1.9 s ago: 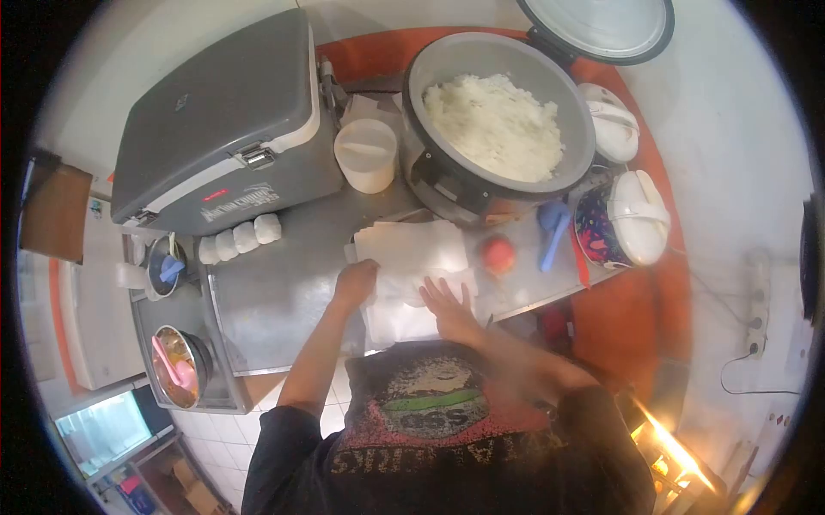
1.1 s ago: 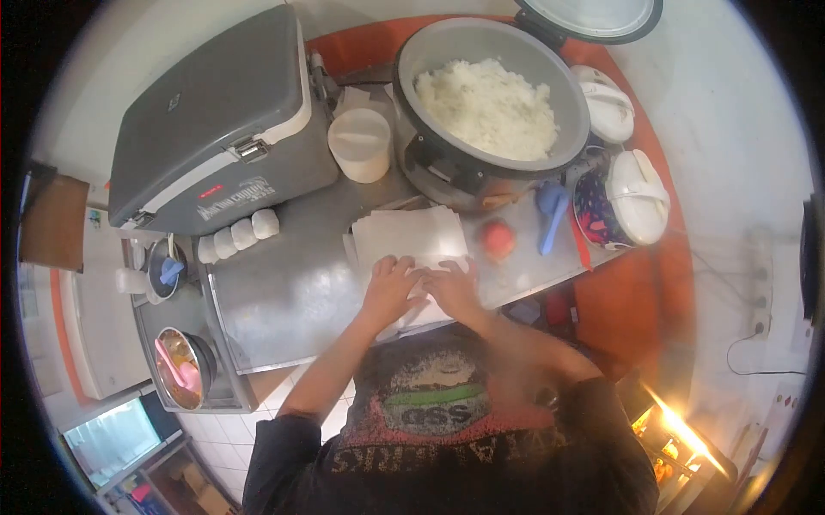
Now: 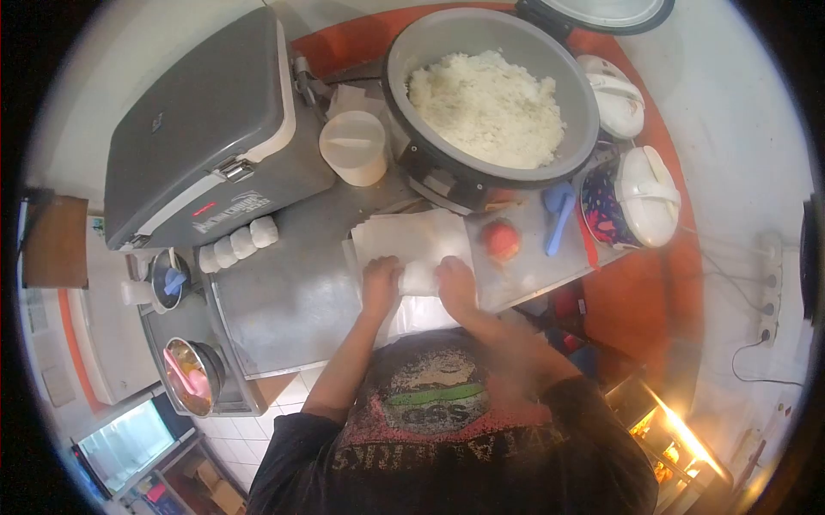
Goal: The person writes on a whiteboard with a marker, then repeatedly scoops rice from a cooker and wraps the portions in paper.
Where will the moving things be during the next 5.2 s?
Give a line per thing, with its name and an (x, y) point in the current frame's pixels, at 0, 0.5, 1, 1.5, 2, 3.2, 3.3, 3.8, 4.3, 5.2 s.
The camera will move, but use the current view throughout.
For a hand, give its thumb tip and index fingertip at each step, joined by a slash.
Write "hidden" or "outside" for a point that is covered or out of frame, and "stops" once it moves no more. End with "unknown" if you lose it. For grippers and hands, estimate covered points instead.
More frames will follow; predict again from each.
blue plastic rice scoop: (559, 209) (559, 209) (559, 209) (559, 209) (559, 209) (521, 55) (487, 61) (439, 91) (468, 126) (458, 120)
white paper rice wrapper: (419, 277) (419, 274) (417, 274) (409, 263) (377, 245) (285, 224) stops
left hand: (397, 272)/(397, 264) (388, 286)/(395, 276) (396, 286)/(398, 278) (393, 279)/(395, 274) (369, 260)/(363, 245) (376, 195)/(364, 181) (412, 159)/(392, 134) (425, 139)/(417, 121) stops
right hand: (441, 275)/(439, 268) (449, 278)/(441, 271) (424, 266)/(438, 263) (392, 278)/(412, 246) (394, 236)/(400, 222) (548, 81)/(552, 61) (498, 78)/(502, 69) (460, 113)/(461, 111) (493, 145)/(484, 141) (481, 135)/(483, 132)

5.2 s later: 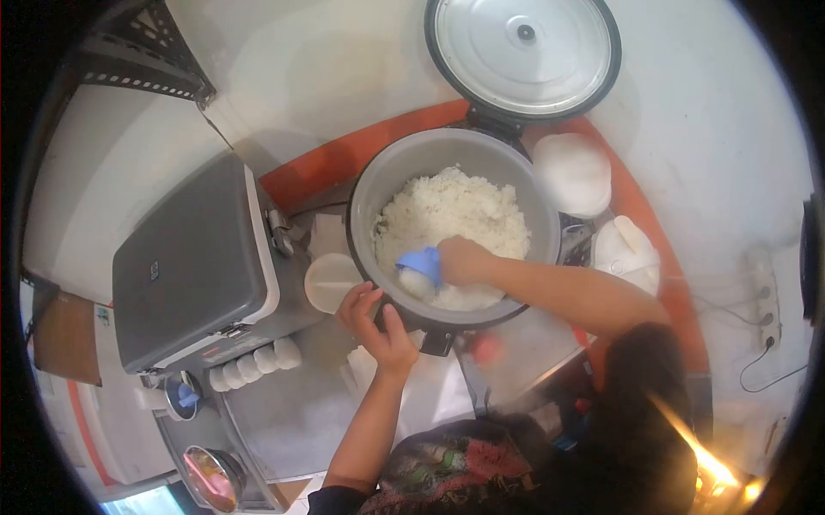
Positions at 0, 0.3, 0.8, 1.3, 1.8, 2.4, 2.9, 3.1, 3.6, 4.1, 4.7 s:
blue plastic rice scoop: (423, 265) (428, 280) (426, 239) (432, 394) (416, 388) (517, 354) (531, 312) stops
white paper rice wrapper: (428, 393) (428, 393) (428, 393) (428, 393) (428, 393) (428, 393) (418, 384) (417, 385) (418, 385) (410, 387) (413, 397)
left hand: (388, 308)/(379, 291) (388, 308)/(379, 294) (382, 332)/(360, 319) (390, 418)/(378, 370) (393, 420)/(373, 372) (382, 378)/(383, 359) (389, 383)/(389, 376) (389, 387)/(390, 379) (396, 389)/(395, 385) (374, 395)/(376, 387) (397, 422)/(402, 430)
right hand: (448, 270)/(450, 264) (452, 289)/(453, 281) (432, 263)/(436, 266) (442, 418)/(438, 405) (443, 405)/(419, 389) (512, 386)/(525, 361) (466, 357)/(466, 344) (413, 361)/(405, 355) (441, 363)/(441, 361) (443, 412)/(420, 390) (428, 422)/(417, 401)

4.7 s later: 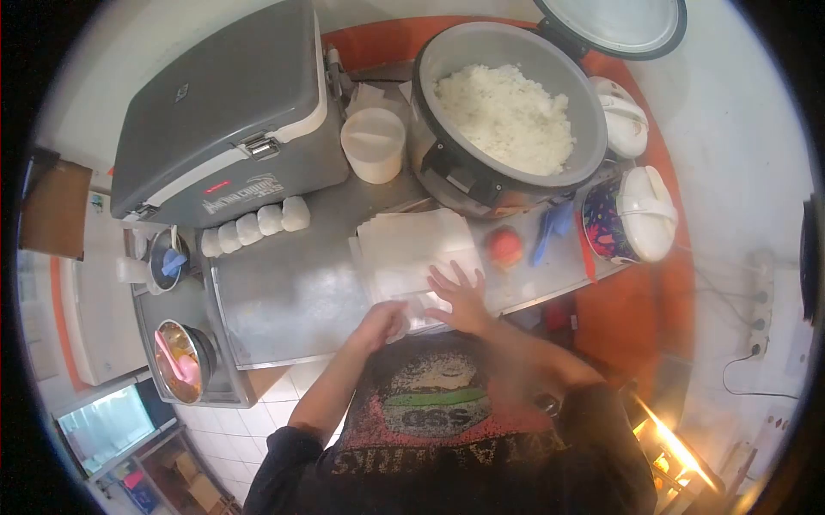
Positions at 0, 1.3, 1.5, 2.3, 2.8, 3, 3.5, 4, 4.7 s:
blue plastic rice scoop: (556, 228) (556, 228) (556, 228) (556, 228) (556, 228) (556, 228) (556, 228) (560, 219) (641, 154)
white paper rice wrapper: (420, 283) (423, 275) (422, 276) (422, 273) (410, 257) (392, 246) (322, 208) stops
left hand: (402, 303)/(405, 313) (403, 272)/(403, 268) (400, 285)/(402, 277) (408, 286)/(407, 279) (399, 273)/(401, 265) (391, 258)/(387, 244) (320, 214)/(319, 212) (316, 221)/(316, 220) (415, 170)/(404, 156)
right hand: (436, 307)/(430, 280) (444, 267)/(443, 256) (452, 282)/(443, 267) (424, 263)/(444, 253) (396, 262)/(417, 233) (383, 243)/(397, 222) (506, 233)/(519, 227) (552, 221)/(574, 212) (634, 172)/(651, 145)

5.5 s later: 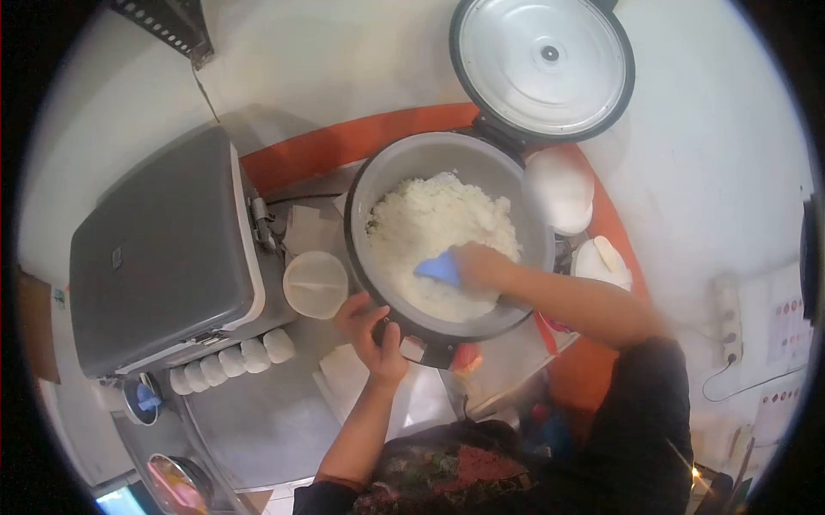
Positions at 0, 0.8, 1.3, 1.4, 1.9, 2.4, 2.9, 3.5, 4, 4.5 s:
blue plastic rice scoop: (441, 268) (423, 235) (423, 292) (430, 292) (459, 264) (389, 408) (390, 406) (508, 357) (516, 329) (516, 329)
white paper rice wrapper: (406, 398) (406, 398) (406, 398) (406, 398) (406, 398) (406, 398) (406, 398) (406, 398) (389, 399) (389, 396)
left hand: (395, 325)/(384, 309) (394, 325)/(387, 310) (393, 327)/(387, 311) (394, 328)/(387, 312) (372, 373)/(349, 352) (369, 425)/(351, 379) (363, 412)/(348, 374) (372, 376)/(363, 355) (380, 407)/(379, 403) (373, 415)/(374, 403)
right hand: (463, 270)/(458, 259) (450, 237)/(435, 219) (450, 294)/(446, 287) (455, 294)/(450, 287) (463, 293)/(461, 291) (414, 415)/(399, 396) (419, 415)/(400, 395) (507, 376)/(521, 353) (408, 396)/(396, 380) (413, 418)/(390, 396)

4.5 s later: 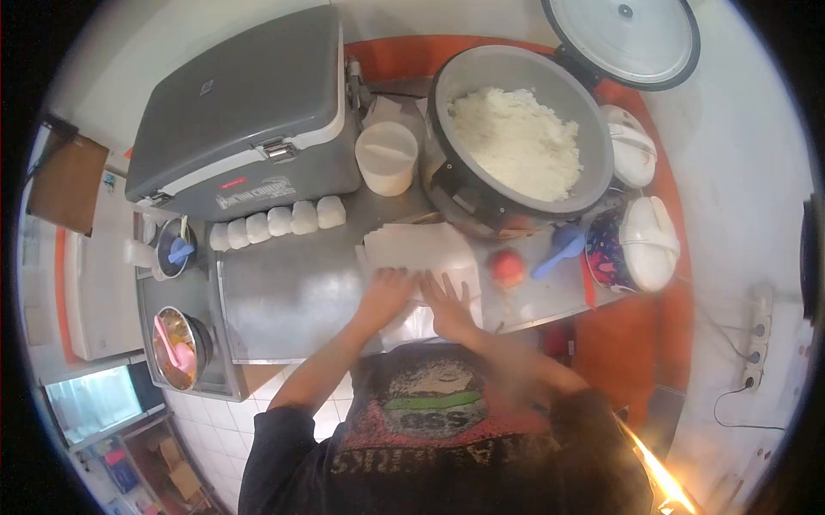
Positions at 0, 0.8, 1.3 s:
left hand: (403, 294)/(408, 281) (404, 302)/(405, 297) (413, 298)/(410, 292)
right hand: (440, 312)/(425, 281) (434, 320)/(431, 298) (448, 287)/(446, 285)

